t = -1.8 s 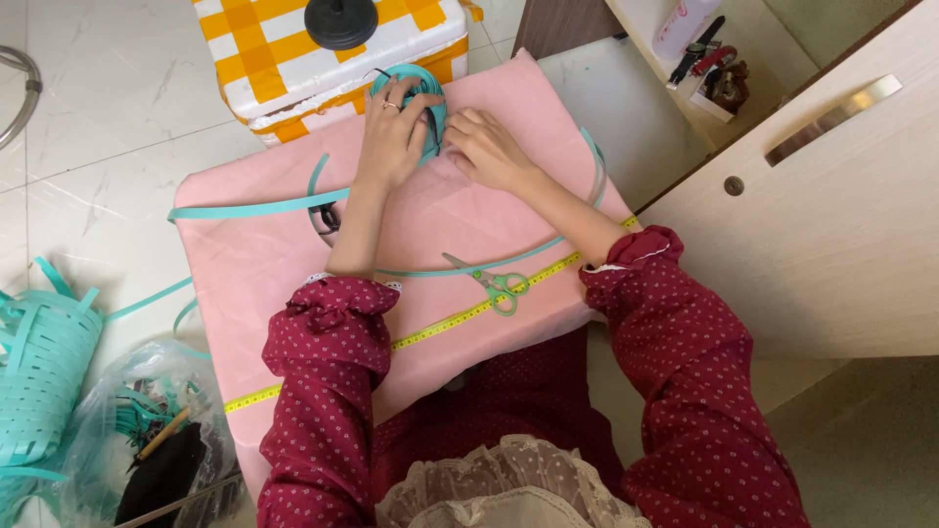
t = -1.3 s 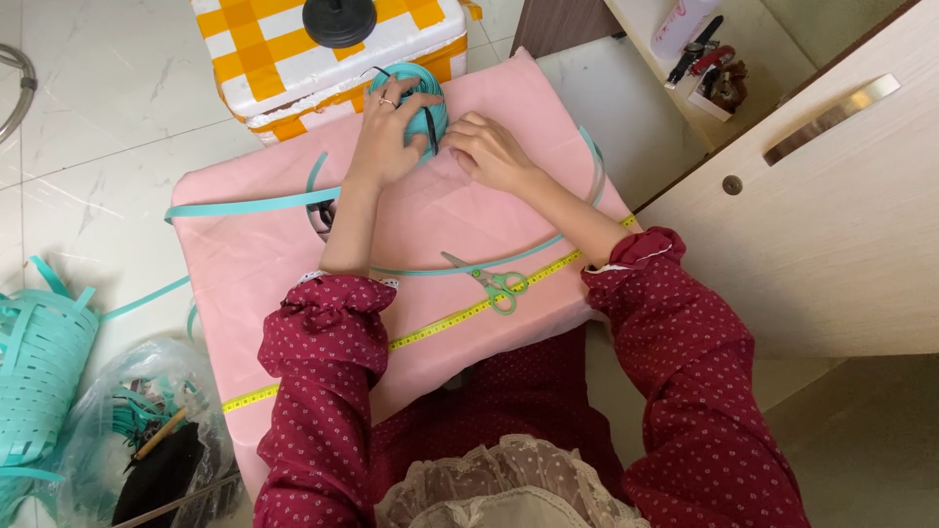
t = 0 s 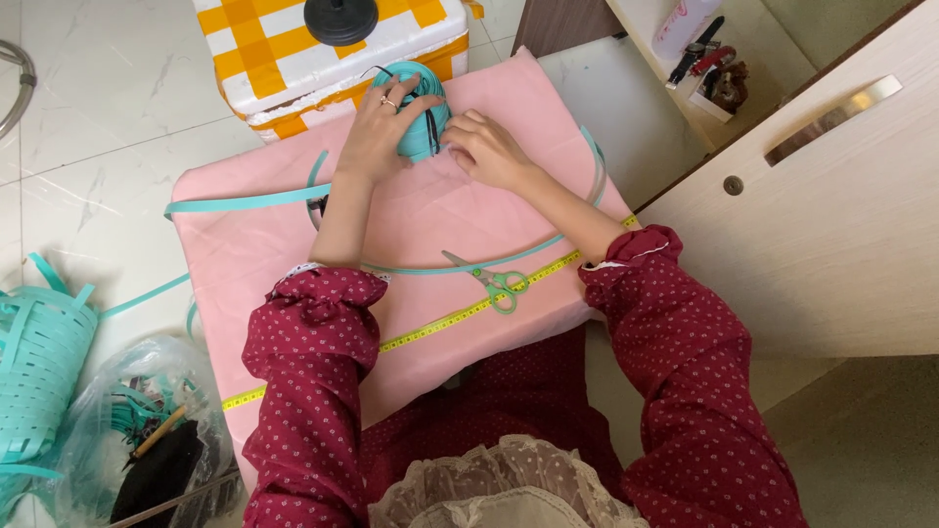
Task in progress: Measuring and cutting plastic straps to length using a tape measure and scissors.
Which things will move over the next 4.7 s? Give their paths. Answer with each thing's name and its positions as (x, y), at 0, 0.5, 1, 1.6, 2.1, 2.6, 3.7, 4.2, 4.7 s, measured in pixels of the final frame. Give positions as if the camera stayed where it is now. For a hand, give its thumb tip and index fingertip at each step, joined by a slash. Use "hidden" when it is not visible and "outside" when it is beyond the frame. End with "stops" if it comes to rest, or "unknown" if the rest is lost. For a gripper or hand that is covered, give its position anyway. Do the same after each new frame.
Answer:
long loose length of teal strap: (249, 201) (257, 189) (259, 188) (257, 188) (258, 189) (261, 184) hidden hidden (885, 324)
left hand: (403, 153)/(436, 101) (423, 150)/(438, 88) (412, 152)/(438, 83) (416, 146)/(435, 88) (422, 148)/(436, 87) (426, 153)/(437, 87) (447, 139)/(435, 95) (448, 135)/(435, 89) (414, 152)/(418, 98)
right hand: (458, 151)/(447, 144) (464, 151)/(448, 132) (454, 117)/(452, 127) (459, 128)/(458, 108) (451, 136)/(450, 127) (453, 135)/(451, 124) unknown

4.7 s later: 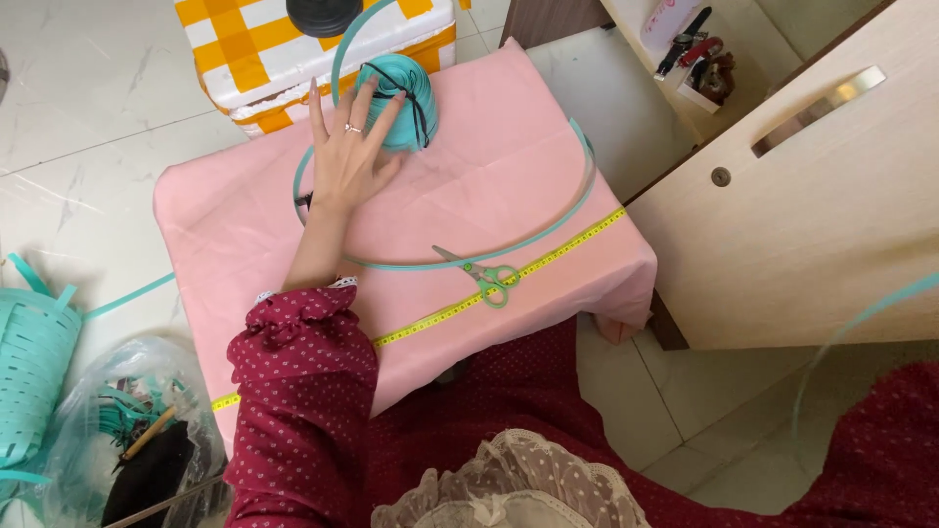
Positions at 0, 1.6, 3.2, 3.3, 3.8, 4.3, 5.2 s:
long loose length of teal strap: (873, 311) (463, 175) (572, 248) (561, 204) (404, 121) (391, 113) (393, 113)
left hand: (400, 145)/(403, 89) (420, 125)/(416, 83) (416, 141)/(417, 87) (415, 142)/(416, 88) (417, 132)/(413, 86) (415, 150)/(415, 83) (421, 166)/(417, 84)
right hand: (841, 265)/(814, 246) (474, 194)/(475, 178) (803, 372)/(791, 271) (735, 337)/(714, 278) (430, 198)/(431, 164) (425, 157)/(435, 129) (440, 164)/(438, 151)

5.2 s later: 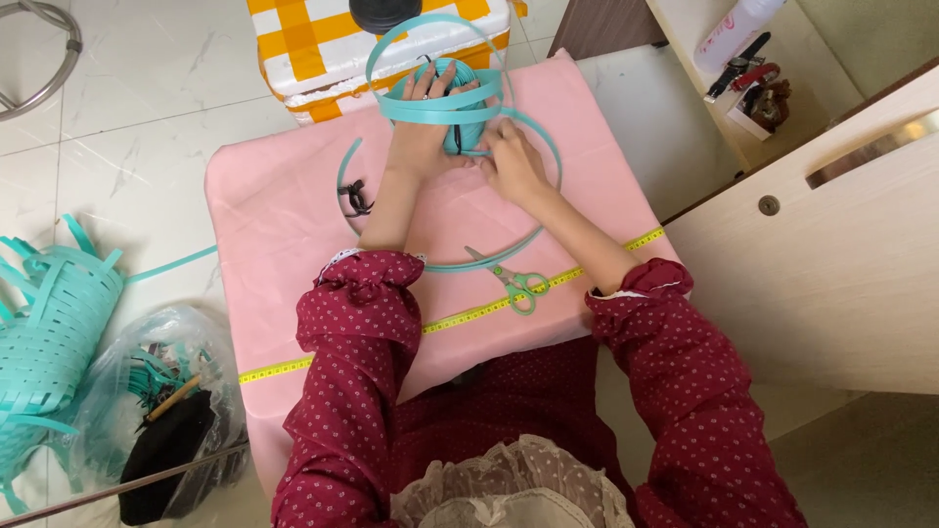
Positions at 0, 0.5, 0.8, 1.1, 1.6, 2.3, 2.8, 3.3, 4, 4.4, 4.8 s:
long loose length of teal strap: (448, 109) (689, 197) (683, 92) (561, 96) (506, 55) (600, 67) (598, 68) (493, 215) (727, 290) (668, 236) (608, 180)
left hand: (468, 163)/(477, 82) (462, 156)/(475, 81) (463, 151)/(475, 85) (475, 137)/(478, 85) (459, 147)/(475, 87) (456, 126)/(476, 93) (457, 128)/(476, 92) (468, 130)/(476, 91) (467, 131)/(474, 93) (465, 137)/(475, 93) (464, 142)/(476, 94)
right hand: (487, 163)/(487, 150) (810, 104)/(817, 102) (717, 125)/(800, 95) (516, 191)/(506, 173) (538, 85)/(533, 81) (498, 163)/(484, 143) (494, 164)/(490, 152) (492, 234)/(517, 225) (900, 398)/(932, 379) unknown

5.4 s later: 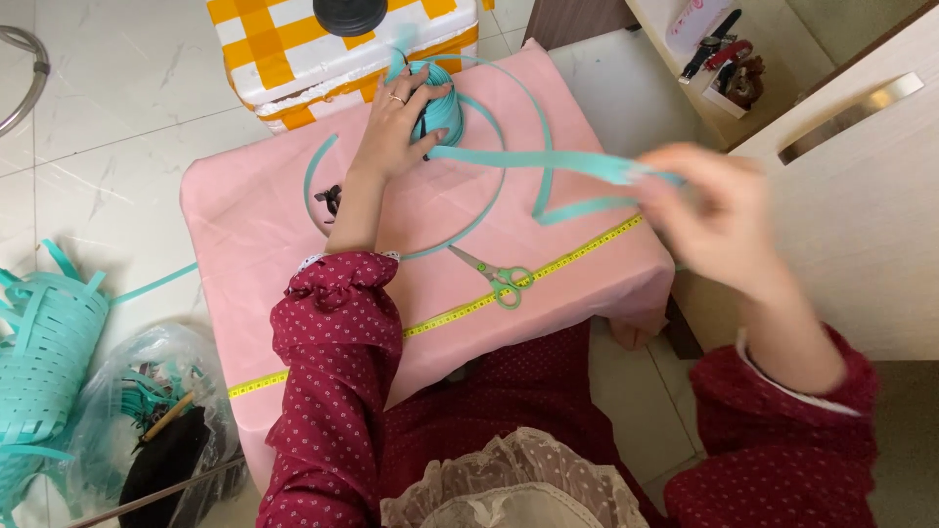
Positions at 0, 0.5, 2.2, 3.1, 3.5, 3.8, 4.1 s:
long loose length of teal strap: (594, 164) (641, 161) (561, 108) (539, 82) (547, 168) stops
left hand: (441, 137)/(446, 91) (439, 138)/(445, 89) (316, 159)/(318, 153) (374, 187)/(364, 199) (380, 188)/(367, 174) (299, 172)/(287, 158) (314, 188)/(319, 157)
right hand: (654, 186)/(645, 172) (818, 191)/(797, 172) (878, 43)/(881, 11) (542, 123)/(554, 70) (438, 215)/(433, 206) (446, 204)/(436, 194) (442, 205)/(435, 203)

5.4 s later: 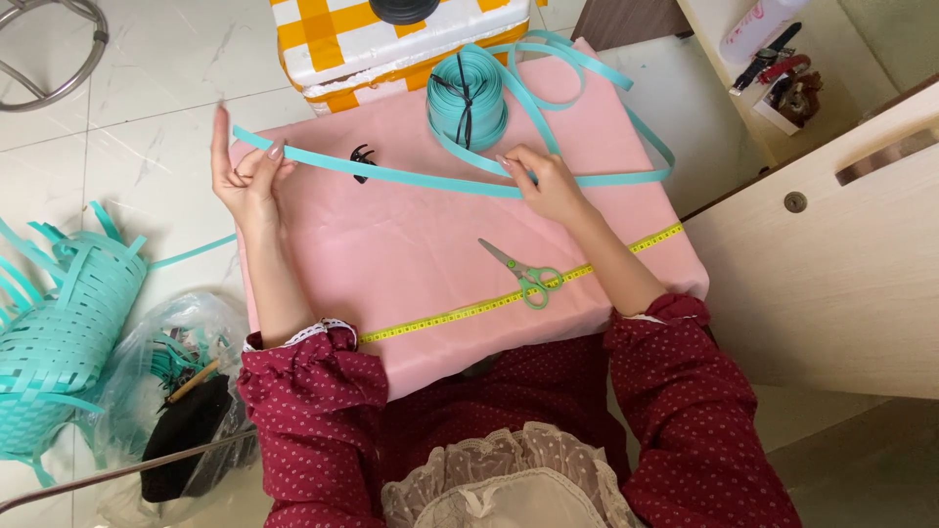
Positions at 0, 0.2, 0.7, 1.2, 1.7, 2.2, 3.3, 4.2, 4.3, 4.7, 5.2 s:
long loose length of teal strap: (594, 179) (594, 180) (596, 179) (596, 175) (594, 177) (593, 178) (508, 135) (482, 155) (481, 156) (465, 189) (606, 191)
short cut teal strap: (462, 186) (462, 184) (460, 183) (489, 206) (477, 223) (453, 205) (465, 153) (452, 167) (459, 163) (513, 260) (513, 260)
left hand: (273, 146)/(224, 117) (276, 144)/(235, 120) (269, 137)/(232, 116) (347, 153)/(323, 126) (320, 185)/(309, 166) (257, 185)/(245, 182) (239, 205)/(224, 211) (227, 179)/(221, 180) (227, 173)/(225, 175) (247, 165)/(250, 163) (420, 175)/(418, 171)
right hand: (507, 165)/(501, 168) (511, 162)/(506, 166) (512, 162)/(510, 166) (514, 163)/(509, 166) (494, 183)/(501, 180) (491, 184)/(500, 184) (633, 107)/(635, 118) (578, 119)/(581, 128) (589, 115)/(590, 119) (608, 110)/(607, 106) (529, 186)/(519, 185)

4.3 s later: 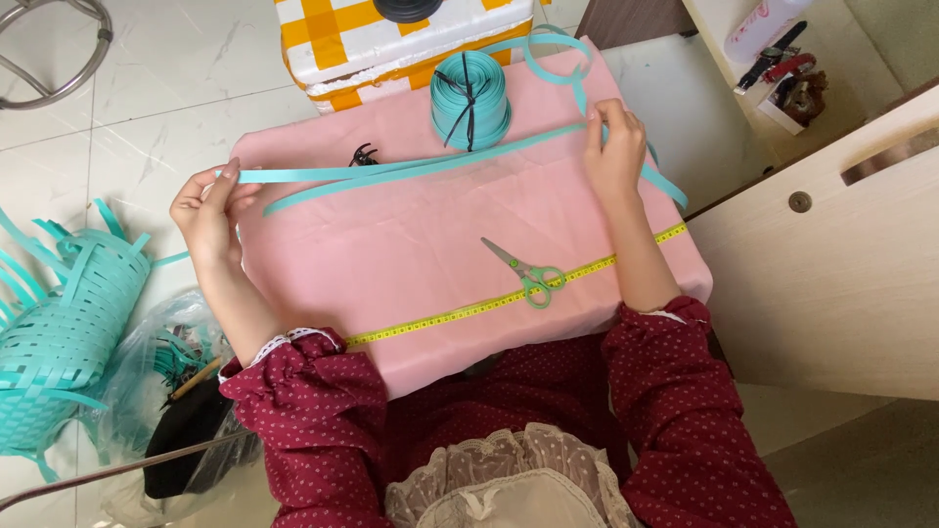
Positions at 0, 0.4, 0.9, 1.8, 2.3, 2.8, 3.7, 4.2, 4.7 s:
long loose length of teal strap: (484, 154) (468, 188) (610, 191) (460, 236) (395, 145) (559, 146) (459, 172) stops
short cut teal strap: (462, 161) (517, 259) (517, 259) (459, 282) (445, 280) stops
left hand: (229, 171)/(227, 172) (250, 162)/(252, 161) (424, 173)/(421, 169) (249, 240)/(246, 230) (180, 99)/(154, 90) (535, 142)/(554, 97) (426, 171)/(409, 144) (422, 173)/(412, 150) (419, 172)/(405, 154)
right hand: (593, 114)/(594, 118) (613, 109)/(612, 105) (533, 185)/(523, 184) (528, 198)/(523, 195) (749, 129)/(740, 123) (610, 178)/(608, 178) (491, 175)/(466, 163) (488, 177)/(469, 170) (488, 177)/(469, 170)

